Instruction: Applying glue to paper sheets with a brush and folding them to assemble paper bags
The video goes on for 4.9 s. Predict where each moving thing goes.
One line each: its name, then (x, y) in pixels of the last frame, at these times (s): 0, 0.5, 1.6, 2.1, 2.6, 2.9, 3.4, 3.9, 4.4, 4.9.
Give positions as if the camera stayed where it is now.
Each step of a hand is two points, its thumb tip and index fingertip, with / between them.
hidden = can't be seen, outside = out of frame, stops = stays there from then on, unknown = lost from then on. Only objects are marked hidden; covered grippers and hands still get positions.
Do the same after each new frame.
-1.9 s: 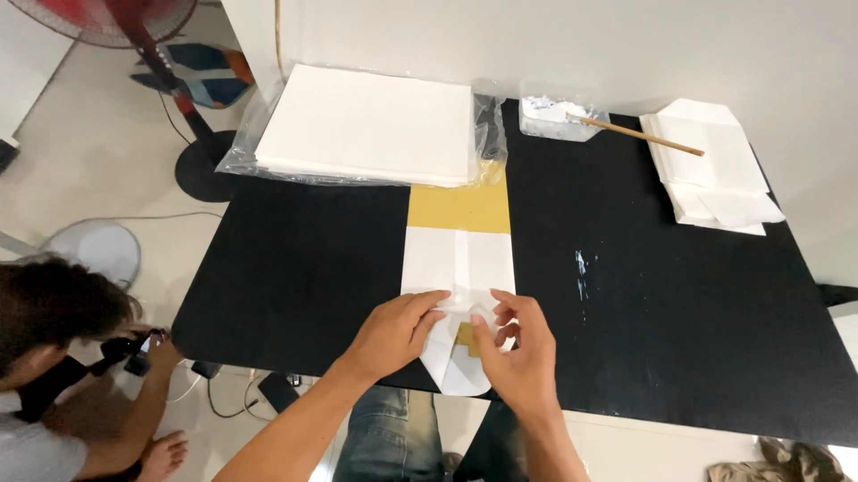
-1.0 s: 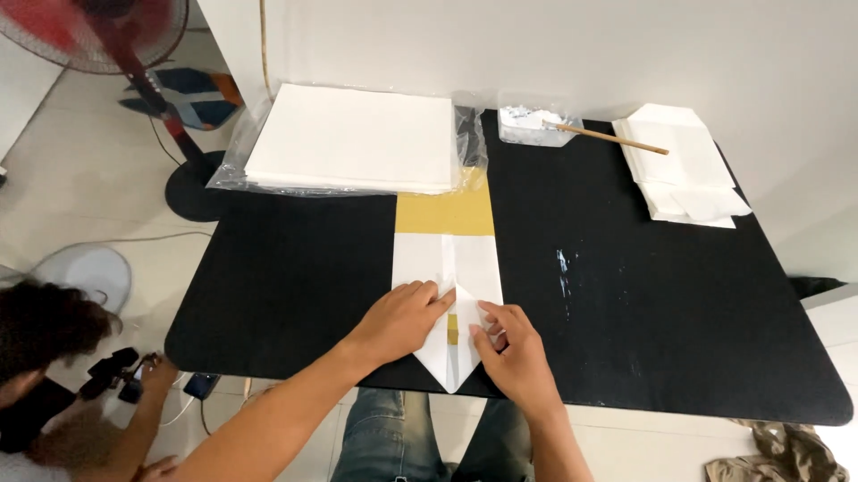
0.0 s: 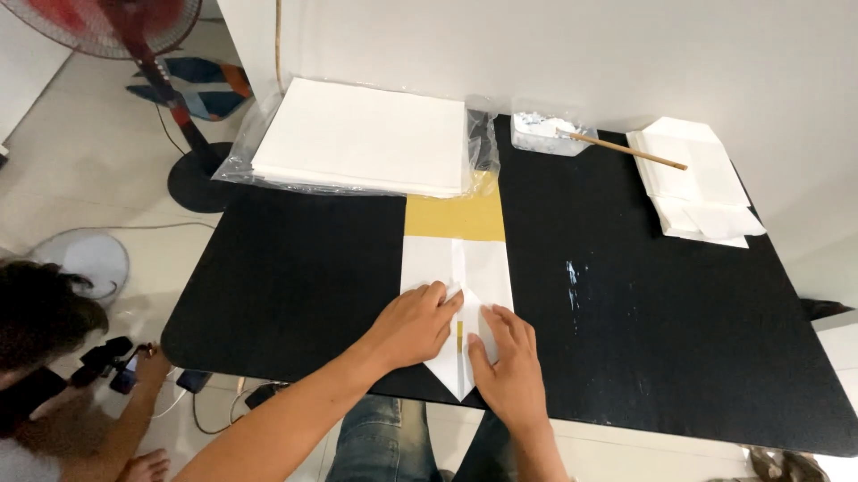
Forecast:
left hand: (450, 321)/(460, 299) (451, 322)/(460, 299) (452, 406)/(447, 318) (453, 412)/(452, 314) (456, 410)/(457, 309) (456, 419)/(457, 307) (456, 405)/(456, 301) (455, 404)/(457, 295) (420, 361)/(424, 280) (442, 372)/(447, 284)
right hand: (473, 341)/(484, 311) (482, 342)/(487, 317) (474, 391)/(473, 316) (465, 410)/(467, 309) (451, 416)/(461, 301) (453, 421)/(462, 299) (452, 410)/(463, 293) (453, 409)/(462, 288) (495, 359)/(485, 314) (470, 380)/(471, 297)

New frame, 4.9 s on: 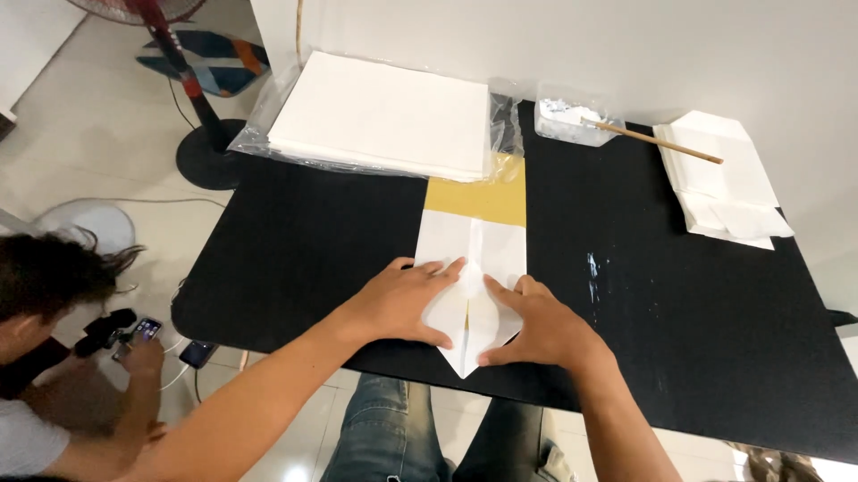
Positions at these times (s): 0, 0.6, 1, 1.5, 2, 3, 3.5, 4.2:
white and yellow paper bag: (472, 258) (473, 259) (472, 259) (472, 259) (473, 260) (468, 283) (467, 289) (468, 281)
left hand: (456, 353)/(463, 265) (468, 380)/(461, 271) (455, 301)/(447, 246) (458, 284)/(455, 251) (453, 306)/(458, 303) (441, 392)/(460, 345) (431, 397)/(452, 355) (446, 377)/(453, 360)
right hand: (482, 363)/(486, 280) (462, 378)/(485, 273) (489, 298)/(495, 281) (481, 295)/(485, 284) (489, 312)/(484, 302) (471, 405)/(462, 348) (474, 408)/(469, 395) (478, 387)/(480, 371)

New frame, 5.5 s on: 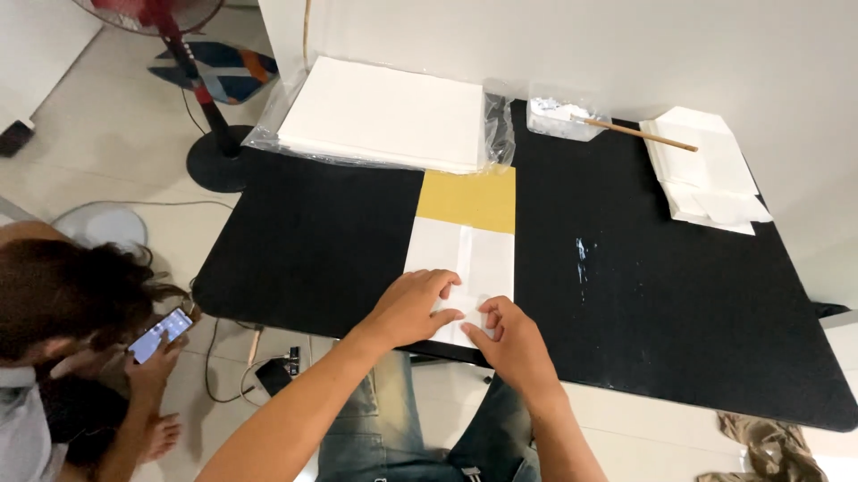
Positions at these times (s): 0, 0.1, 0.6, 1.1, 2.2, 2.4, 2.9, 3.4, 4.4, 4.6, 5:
white and yellow paper bag: (463, 254) (460, 255) (470, 236) (471, 228) (473, 223) (472, 223) (473, 224) (469, 228) (471, 238) stops
wooden glue brush: (633, 133) (633, 133) (633, 133) (633, 133) (629, 100) (647, 97) (653, 103) (655, 102) (705, 118) (696, 207) (623, 222)
left hand: (453, 317)/(456, 288) (453, 317)/(455, 287) (472, 303)/(471, 273) (477, 303)/(473, 269) (478, 270)/(454, 263) (475, 272)/(452, 260) (475, 269)/(452, 261) (472, 278)/(450, 268) (464, 289)/(462, 275) (466, 281)/(456, 273) (460, 280)/(457, 270)
right hand: (467, 335)/(480, 316) (465, 331)/(481, 316) (530, 303)/(524, 292) (676, 135)/(690, 139) (623, 89)/(616, 92) (641, 82)/(631, 92) (644, 93)/(640, 99) (645, 94)/(644, 97) (717, 94)/(698, 112) (649, 194)/(664, 184) (572, 233)/(567, 244)

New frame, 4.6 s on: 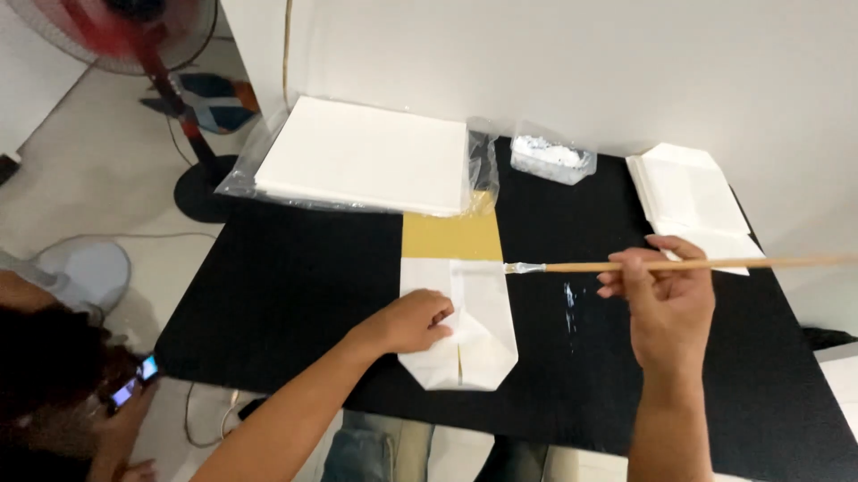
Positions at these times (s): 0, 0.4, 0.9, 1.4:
wooden glue brush: (684, 265) (608, 281) (547, 244) (531, 247)
left hand: (449, 332)/(438, 324) (442, 332)/(440, 320) (440, 330)/(445, 318) (445, 323)/(460, 306)
right hand: (633, 254)/(649, 243) (554, 296)/(549, 305) (493, 281)/(498, 280) (476, 284)/(480, 281)

